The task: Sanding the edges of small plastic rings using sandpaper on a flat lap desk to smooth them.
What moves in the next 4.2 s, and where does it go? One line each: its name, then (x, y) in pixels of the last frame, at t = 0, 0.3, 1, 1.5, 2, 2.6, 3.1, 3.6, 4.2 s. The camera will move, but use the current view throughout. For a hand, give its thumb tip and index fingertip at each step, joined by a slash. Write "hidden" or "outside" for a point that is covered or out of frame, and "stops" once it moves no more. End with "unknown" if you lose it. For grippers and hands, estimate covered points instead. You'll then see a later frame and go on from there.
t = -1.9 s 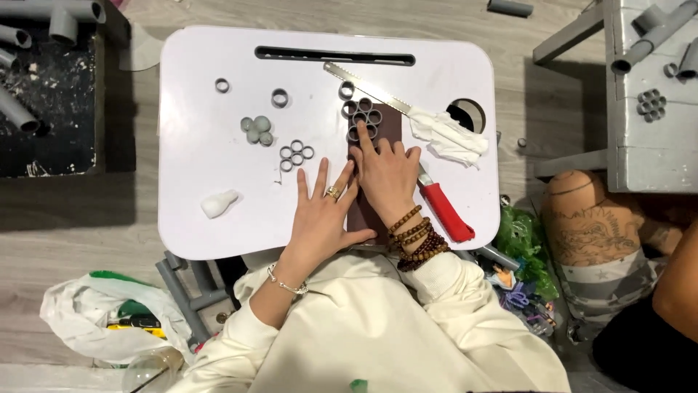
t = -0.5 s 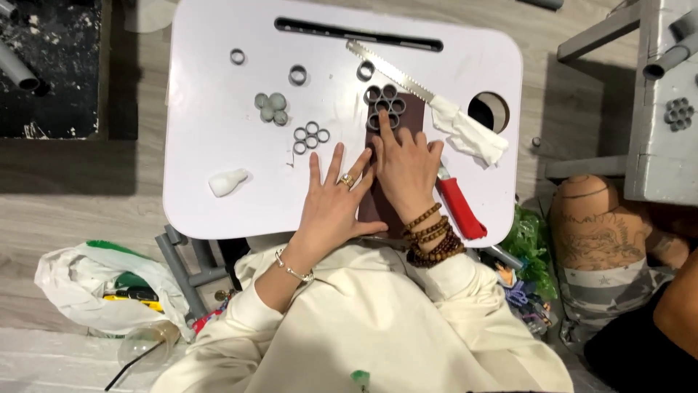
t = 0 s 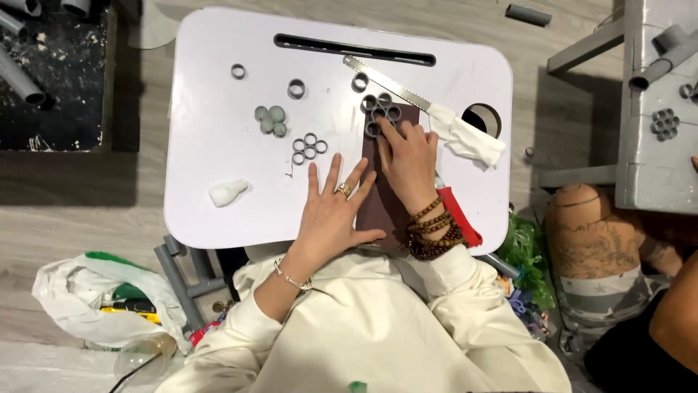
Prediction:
large cluster of joined gray plastic rings: (381, 115) (389, 147) (388, 190) (402, 200) (374, 203) (361, 202) (360, 188) (359, 191) (362, 175)
dark brown sandpaper sheet: (386, 178) (386, 178) (386, 178) (386, 178) (386, 178) (388, 170) (388, 181) (390, 207) (393, 187)
left hand: (384, 241)/(372, 175) (384, 240)/(372, 174) (382, 237)/(362, 176) (384, 224)/(363, 168) (371, 207)/(362, 192) (359, 198)/(352, 187) (369, 179)/(364, 172) (360, 178)/(358, 178) (354, 169)/(364, 159)
right hand: (377, 138)/(377, 119) (375, 166)/(383, 153) (382, 213)/(382, 178) (435, 192)/(409, 193) (399, 201)/(384, 192) (376, 233)/(403, 200) (391, 244)/(417, 195) (395, 246)/(402, 198) (393, 202)/(392, 181)

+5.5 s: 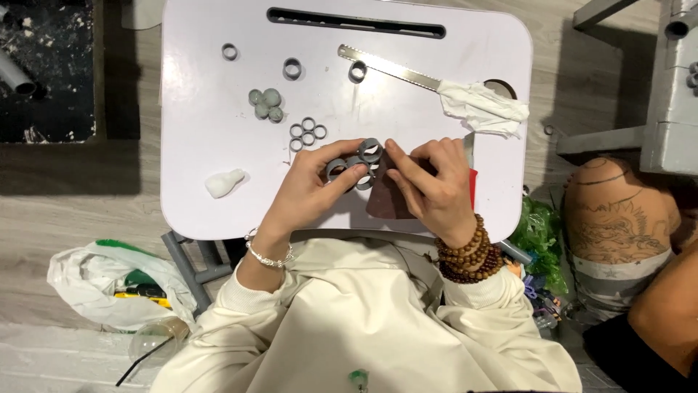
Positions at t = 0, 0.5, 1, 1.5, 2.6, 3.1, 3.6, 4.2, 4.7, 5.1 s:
large cluster of joined gray plastic rings: (357, 164) (325, 144) (320, 140) (320, 139) (345, 164) (356, 146) (354, 143) (357, 143) (357, 148) (361, 148)
dark brown sandpaper sheet: (397, 186) (372, 179) (390, 180) (390, 177) (394, 183) (371, 185) (372, 177) (374, 175) (377, 174) (387, 168)
left hand: (360, 172)/(368, 148) (333, 159)/(324, 135) (325, 150)/(321, 130) (324, 152)/(323, 135) (344, 157)/(353, 149) (343, 147)/(369, 133) (331, 149)/(367, 126) (337, 156)/(364, 123) stops
right hand: (387, 167)/(382, 145) (366, 157)/(374, 144) (381, 158)/(393, 154) (378, 157)/(388, 152) (378, 158)/(394, 165) (365, 153)/(381, 163) (378, 139)/(386, 156) (384, 133)/(391, 151) (385, 135)/(396, 154) (394, 132)/(402, 151)

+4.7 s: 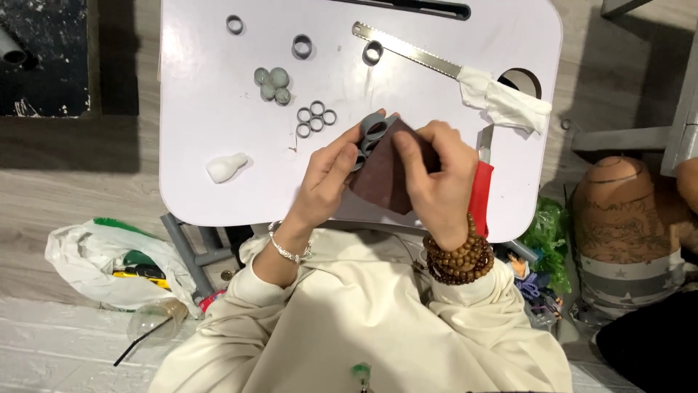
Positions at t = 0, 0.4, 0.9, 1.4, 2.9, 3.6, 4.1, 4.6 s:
large cluster of joined gray plastic rings: (371, 138) (375, 138) (377, 133) (360, 128) (306, 125) (341, 144) (355, 151) (360, 161)
dark brown sandpaper sheet: (389, 167) (402, 161) (403, 167) (414, 176) (402, 186) (387, 166) (388, 153) (393, 150)
left hand: (349, 147)/(379, 114) (354, 148)/(382, 114) (360, 151)/(382, 120) (339, 144)/(363, 114) (280, 134)/(297, 100) (339, 154)/(325, 112) (365, 166)/(349, 119) (369, 183)/(359, 135)
right hand: (402, 127)/(411, 147) (412, 123)/(418, 145) (401, 125)/(409, 140) (394, 132)/(400, 144) (416, 197)/(420, 165) (386, 181)/(395, 145) (397, 160)/(399, 135) (320, 74)/(302, 42)

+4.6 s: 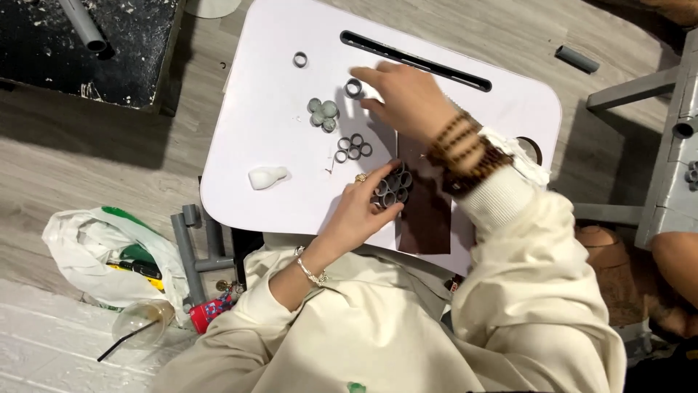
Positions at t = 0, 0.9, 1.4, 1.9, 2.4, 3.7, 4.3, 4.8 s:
large cluster of joined gray plastic rings: (393, 187) (396, 165) (392, 162) stops
single gray plastic ring: (353, 88) (444, 197) (433, 193) (429, 189) (436, 190) (433, 180) (429, 193) (437, 184)
left hand: (399, 207)/(396, 163) (402, 191)/(405, 143) (413, 215)/(413, 164) (412, 217)/(417, 169) stops
right hand: (366, 104)/(356, 74) (454, 204)/(446, 184) (433, 200)/(437, 182) (428, 196)/(428, 181) (433, 196)/(433, 179) (426, 189)/(428, 171) (428, 200)/(425, 182) (433, 193)/(432, 177)

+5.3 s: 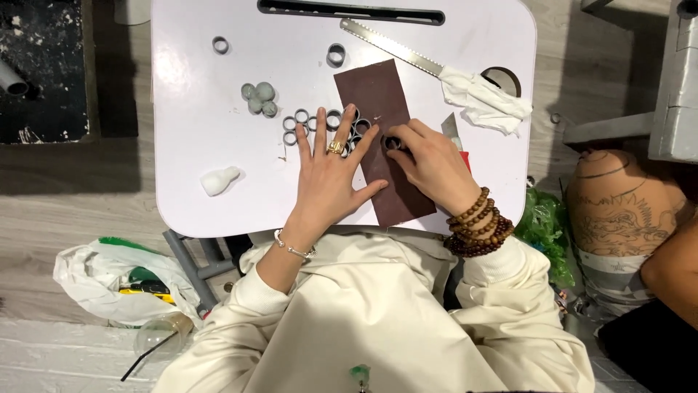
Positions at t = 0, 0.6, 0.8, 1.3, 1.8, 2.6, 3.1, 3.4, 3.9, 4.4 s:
right hand: (393, 154)/(387, 138) (405, 160)/(396, 135) (403, 158)/(393, 135) (391, 148)/(386, 131) (388, 152)/(385, 137) (387, 156)/(401, 142) (387, 157)/(400, 144) (387, 146)/(397, 135) stops

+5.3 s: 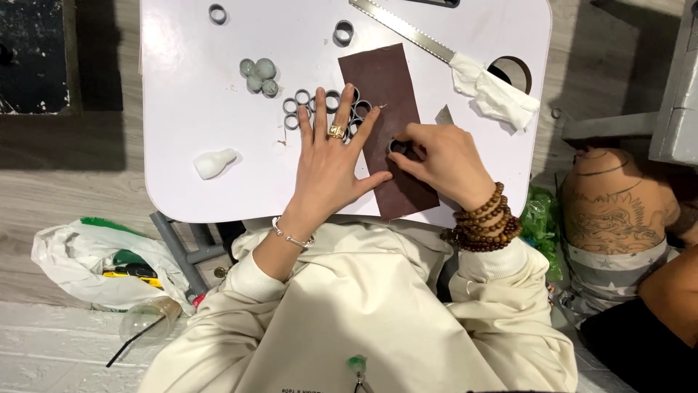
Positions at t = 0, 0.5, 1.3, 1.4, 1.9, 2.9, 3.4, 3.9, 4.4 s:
single gray plastic ring: (397, 147) (396, 131) (398, 132) (404, 121) (391, 125) (391, 139) (394, 133) (388, 134) (384, 144)
right hand: (397, 153)/(402, 137) (394, 137)/(399, 124) (397, 139)/(400, 126) (402, 126)/(403, 114) (390, 134)/(391, 122) (394, 148)/(381, 121) (397, 144)/(385, 127) (389, 146)/(383, 131) (387, 150)/(387, 139)

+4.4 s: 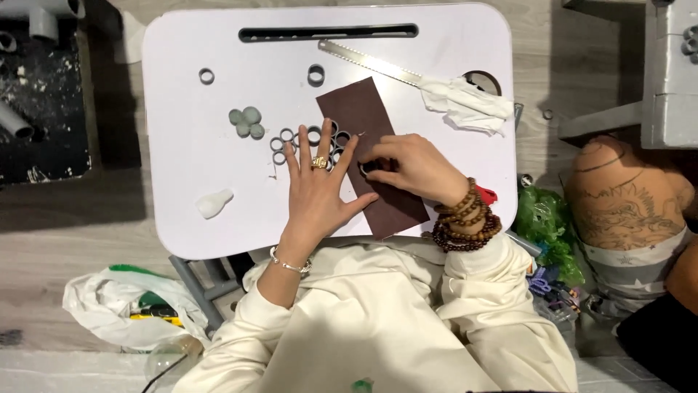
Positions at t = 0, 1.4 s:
single gray plastic ring: (369, 167) (375, 149)
right hand: (371, 173)/(371, 162) (374, 162)/(367, 145)

